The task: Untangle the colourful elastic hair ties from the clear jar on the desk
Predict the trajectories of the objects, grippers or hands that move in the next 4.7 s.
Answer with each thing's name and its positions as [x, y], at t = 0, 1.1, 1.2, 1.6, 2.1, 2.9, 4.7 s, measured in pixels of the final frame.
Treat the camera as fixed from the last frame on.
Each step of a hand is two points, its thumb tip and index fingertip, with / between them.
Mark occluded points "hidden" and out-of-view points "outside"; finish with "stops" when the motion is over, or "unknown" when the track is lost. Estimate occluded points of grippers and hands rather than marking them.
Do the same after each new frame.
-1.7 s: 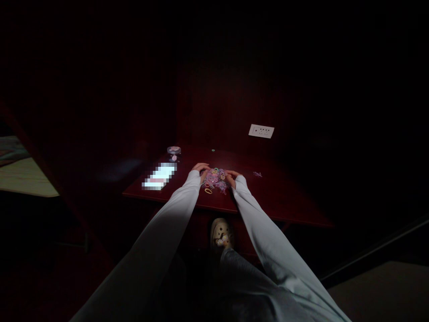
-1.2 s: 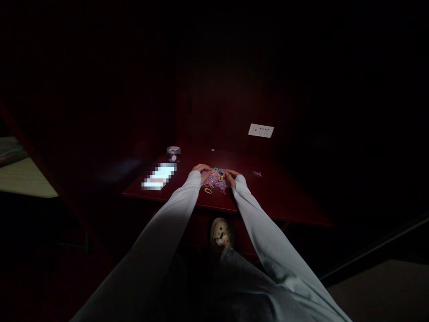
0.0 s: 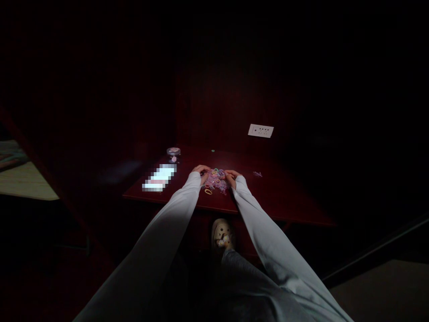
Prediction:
left hand: [207, 174]/[211, 173] [213, 174]/[215, 175] [213, 174]/[215, 175] [215, 177]/[216, 178] [214, 175]/[216, 176] [210, 171]/[212, 174] [212, 184]/[217, 177]

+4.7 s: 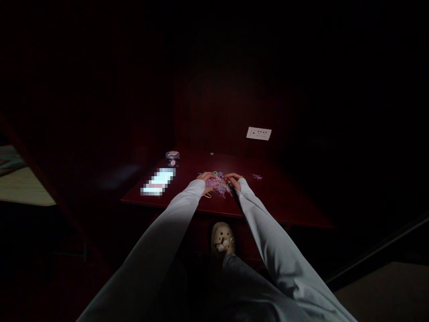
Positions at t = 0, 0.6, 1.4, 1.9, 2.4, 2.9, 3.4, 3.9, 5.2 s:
left hand: [211, 187]/[216, 180] [200, 168]/[209, 169] [204, 184]/[210, 181] [217, 187]/[217, 181] stops
right hand: [227, 176]/[225, 178] [220, 181]/[216, 181] [224, 180]/[218, 180] [235, 179]/[233, 184] [227, 180]/[224, 187] [224, 184]/[222, 189] [219, 184]/[221, 187] unknown

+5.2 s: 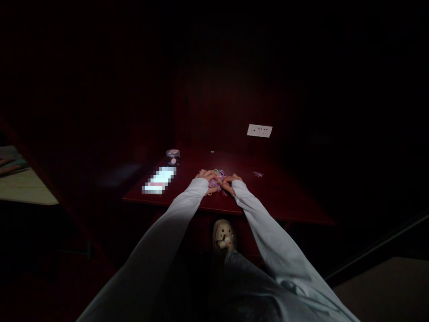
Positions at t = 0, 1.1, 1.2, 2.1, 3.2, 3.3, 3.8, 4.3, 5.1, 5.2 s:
left hand: [217, 188]/[217, 182] [219, 183]/[220, 183] stops

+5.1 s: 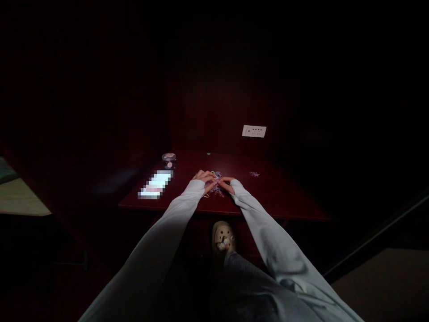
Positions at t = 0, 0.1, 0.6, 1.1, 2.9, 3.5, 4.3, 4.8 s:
right hand: [215, 180]/[218, 186] [216, 180]/[218, 186] [219, 175]/[223, 183] [227, 170]/[229, 180] [231, 179]/[225, 178] unknown

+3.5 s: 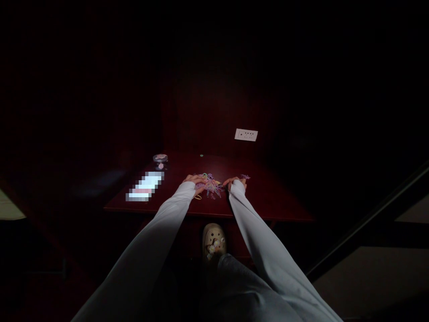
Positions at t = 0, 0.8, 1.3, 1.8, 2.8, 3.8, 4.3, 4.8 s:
small purple hair tie: hidden hidden hidden hidden hidden [212, 182] [236, 170] [246, 177]
left hand: [204, 187]/[206, 183] [201, 185]/[203, 181] [200, 184]/[203, 181] [201, 184]/[204, 182] [205, 183]/[208, 184] [206, 182]/[208, 183] [203, 181]/[205, 181] [192, 172]/[195, 176]

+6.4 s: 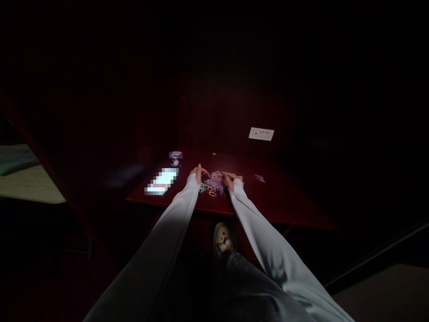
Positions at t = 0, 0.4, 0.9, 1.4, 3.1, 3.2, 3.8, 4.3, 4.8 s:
right hand: [225, 173]/[220, 173] [206, 190]/[203, 186] [216, 180]/[215, 179] [231, 171]/[227, 169] [231, 177]/[229, 180] [230, 177]/[229, 179] [228, 179]/[226, 179] [224, 181]/[225, 180] [219, 182]/[219, 176]

